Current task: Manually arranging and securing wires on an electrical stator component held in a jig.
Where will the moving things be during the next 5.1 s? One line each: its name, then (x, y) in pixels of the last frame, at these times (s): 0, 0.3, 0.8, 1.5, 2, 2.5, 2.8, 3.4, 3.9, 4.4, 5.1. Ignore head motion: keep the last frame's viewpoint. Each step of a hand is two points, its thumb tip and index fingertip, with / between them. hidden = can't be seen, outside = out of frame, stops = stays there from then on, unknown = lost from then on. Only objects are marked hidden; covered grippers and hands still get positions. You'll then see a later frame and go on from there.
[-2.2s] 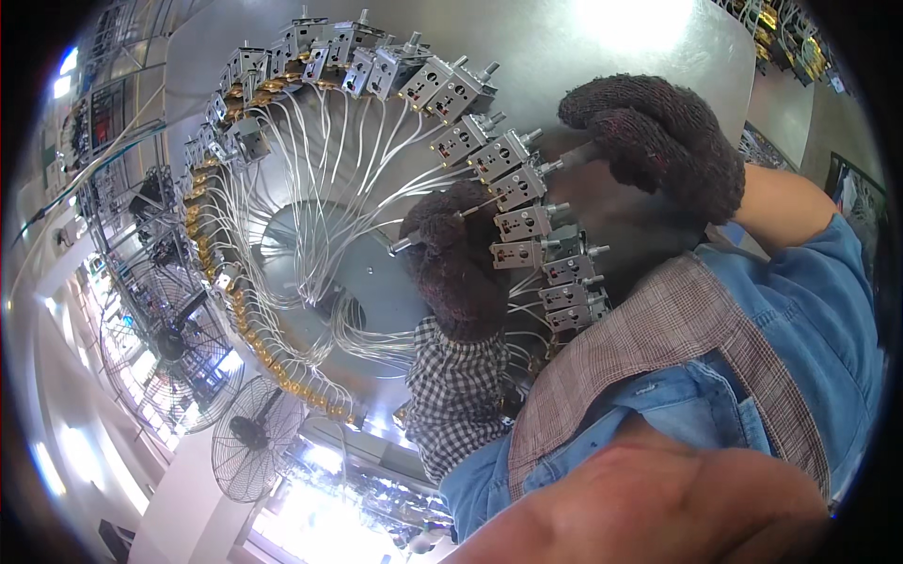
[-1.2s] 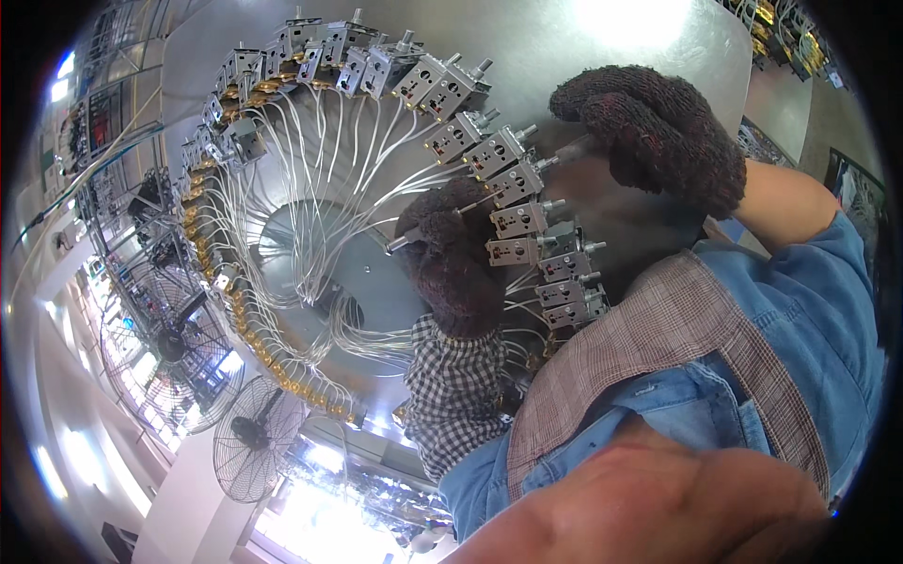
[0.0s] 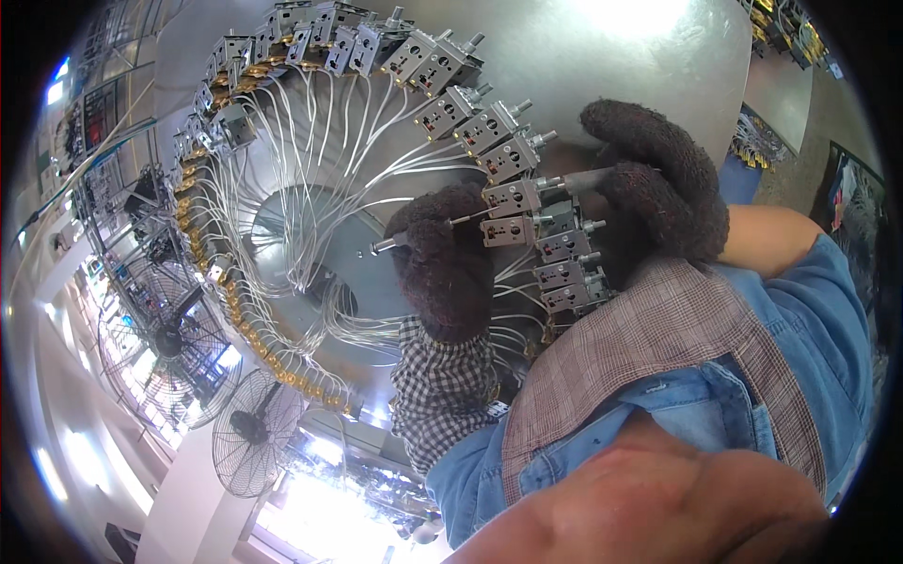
thin silver screwdriver: (426, 230) (427, 228) (425, 226) (427, 223) (425, 225) (425, 221) (422, 244) (449, 244) (447, 232) (426, 246) (427, 240)
gray-handled adjusting tool: (590, 179) (590, 184) (588, 185) (591, 178) (585, 178) (588, 180) (604, 167) (578, 229) (596, 182) (606, 201) (585, 202)
left hand: (420, 235)/(437, 204) (424, 226)/(443, 201) (425, 217)/(448, 200) (426, 219)/(440, 200) (429, 229)/(429, 205) (419, 225)/(427, 199) (414, 251)/(425, 216) (482, 232)/(482, 219) (466, 230)/(455, 214) (409, 250)/(415, 217) (400, 240)/(421, 215)
right hand: (624, 185)/(599, 115) (618, 208)/(596, 162) (619, 193)/(595, 143) (630, 175)/(604, 124) (617, 188)/(595, 131) (624, 196)/(600, 130) (639, 185)/(616, 120) (603, 244)/(576, 199) (621, 208)/(605, 145) (645, 202)/(617, 148) (622, 200)/(594, 153)

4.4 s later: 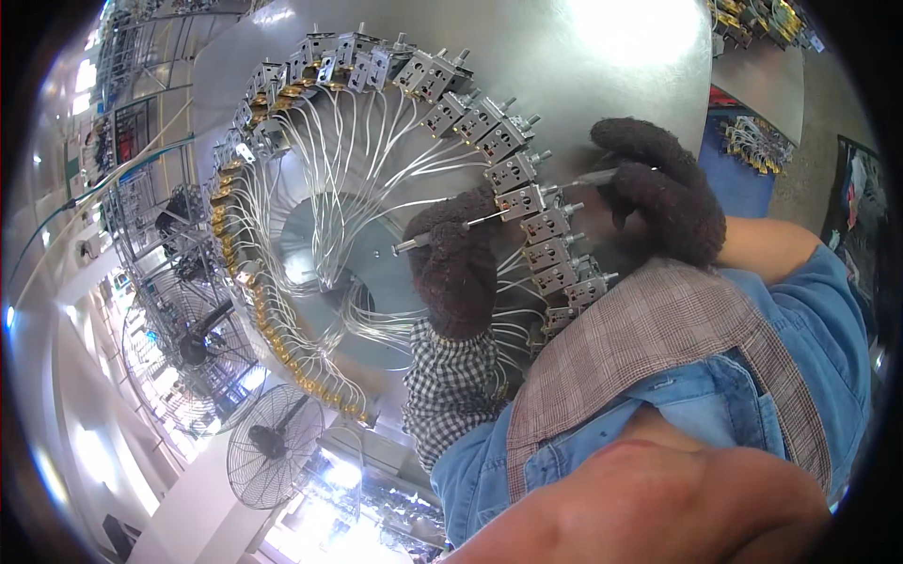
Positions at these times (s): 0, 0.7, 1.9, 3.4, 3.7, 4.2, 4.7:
gray-handled adjusting tool: (598, 178) (581, 182) (581, 185) stops
right hand: (631, 172)/(604, 133) (612, 176)/(586, 140) (609, 184)/(583, 147) (606, 208)/(588, 162) (608, 171)/(580, 144) (612, 180)/(588, 146) (609, 201)/(579, 168)

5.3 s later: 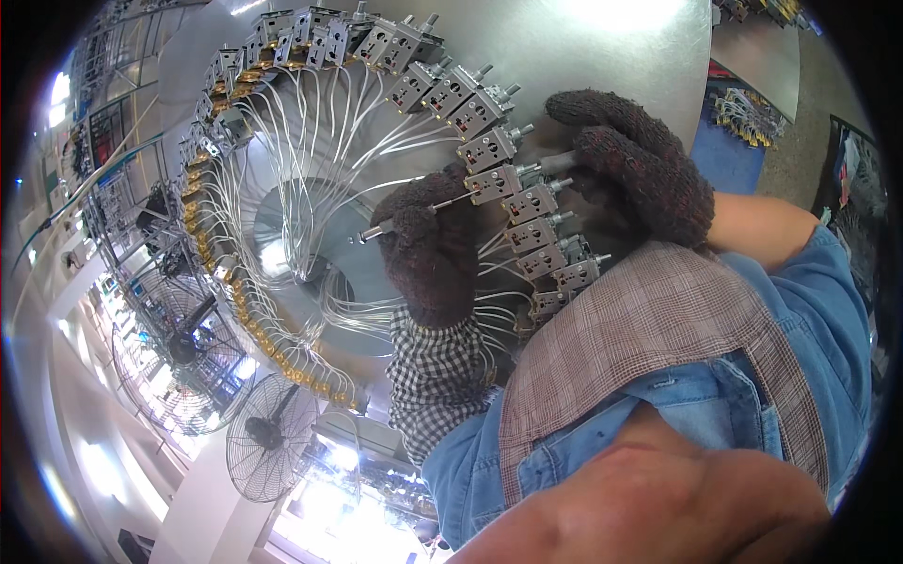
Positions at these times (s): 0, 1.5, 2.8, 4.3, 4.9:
thin silver screwdriver: (413, 216) (416, 218) (415, 218) (445, 238) (452, 240)
gray-handled adjusting tool: (562, 162) (560, 168) (564, 162) (590, 174) (586, 175)
left hand: (409, 218)/(418, 185) (409, 217)/(413, 187) (404, 221)/(419, 189) (442, 241)/(459, 212) (445, 245)/(461, 222)
right hand: (595, 131)/(557, 109) (593, 158)/(562, 139) (595, 150)/(564, 117) (615, 171)/(580, 131) (614, 166)/(582, 130)

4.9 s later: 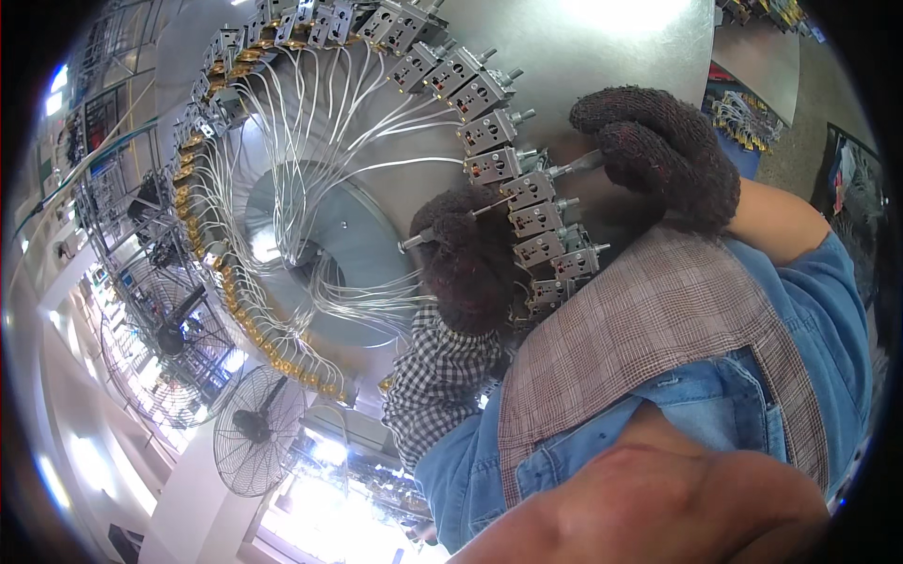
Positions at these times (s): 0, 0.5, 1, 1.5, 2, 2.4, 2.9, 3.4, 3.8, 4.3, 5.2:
thin silver screwdriver: (453, 223) (452, 221) (448, 222) (454, 221) (452, 221) (451, 221) (453, 221) (453, 221) (453, 242) (464, 246) (461, 243)
gray-handled adjusting tool: (591, 161) (591, 162) (590, 166) (593, 166) (590, 167) (594, 165) (591, 161) (594, 164) (617, 183) (610, 195) (602, 200)
left hand: (446, 227)/(462, 204) (458, 232)/(465, 202) (449, 235)/(458, 203) (463, 217)/(480, 204) (451, 219)/(461, 203) (447, 224)/(463, 206) (444, 224)/(467, 200) (469, 226)/(471, 197) (444, 253)/(460, 222) (453, 252)/(474, 224) (461, 254)/(474, 223)
right hand: (619, 153)/(588, 116) (622, 141)/(588, 103) (625, 163)/(590, 112) (625, 180)/(594, 138) (626, 168)/(589, 118) (626, 164)/(589, 107) (616, 159)/(589, 128) (630, 159)/(592, 99) (652, 179)/(625, 122) (644, 198)/(616, 134) (633, 211)/(608, 163)

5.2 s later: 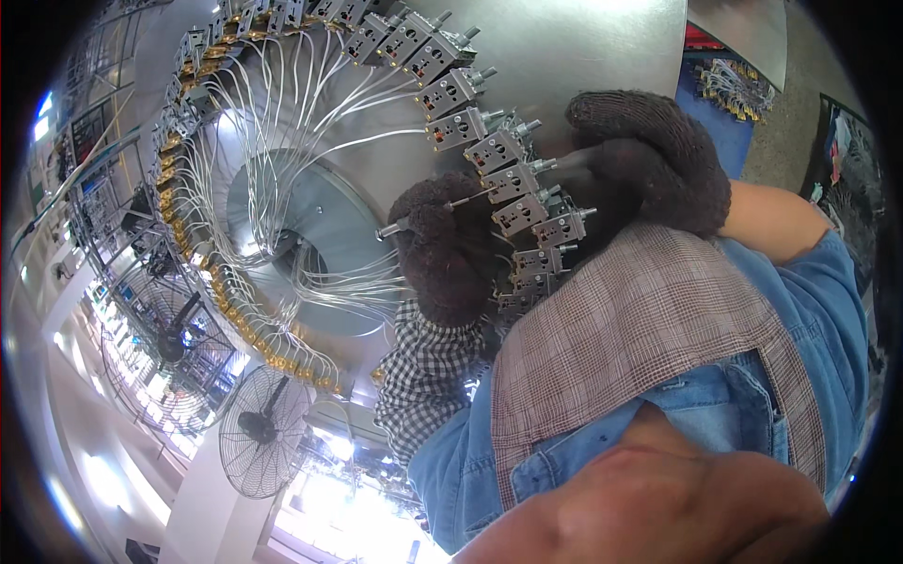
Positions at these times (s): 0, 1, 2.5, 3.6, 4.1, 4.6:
thin silver screwdriver: (430, 214) (429, 211) (428, 211) (428, 215) (445, 256) (448, 250)
gray-handled adjusting tool: (580, 158) (575, 158) (579, 162) (584, 155) (584, 175) (583, 180)
left hand: (432, 225)/(443, 192) (416, 213)/(449, 180) (430, 219)/(446, 189) (431, 220)/(447, 190) (436, 261)/(458, 227) (437, 246)/(464, 221)
right hand: (615, 168)/(583, 117) (609, 153)/(578, 121) (612, 165)/(574, 112) (622, 151)/(588, 82) (611, 169)/(577, 109) (618, 169)/(576, 121)

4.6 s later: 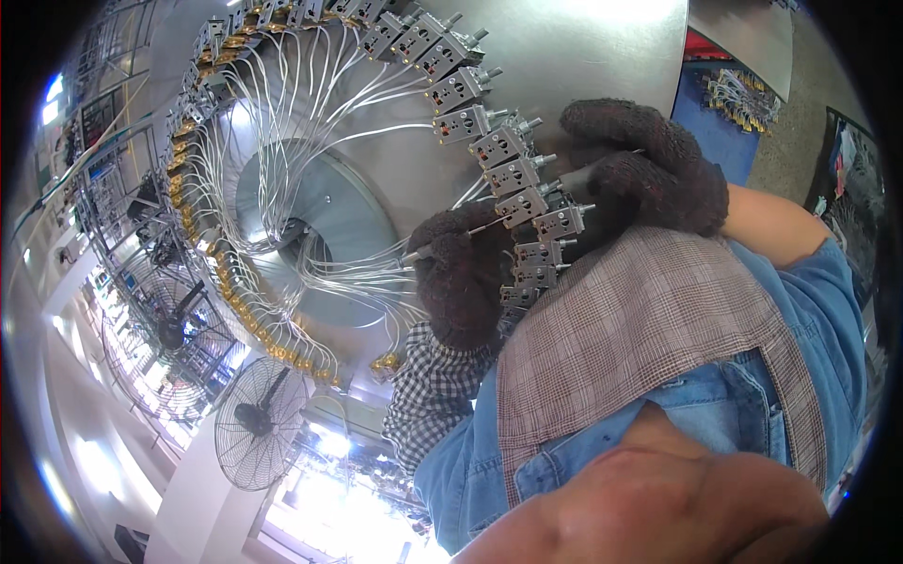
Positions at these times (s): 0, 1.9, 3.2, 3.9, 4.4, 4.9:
left hand: (441, 236)/(468, 215) (489, 232)/(469, 220) (449, 242)/(475, 216) (445, 240)/(486, 215) (440, 235)/(472, 213) (452, 242)/(480, 216)
right hand: (616, 167)/(577, 120) (593, 168)/(562, 141) (611, 167)/(574, 137) (604, 184)/(579, 151) (615, 164)/(579, 121) (607, 168)/(572, 127)

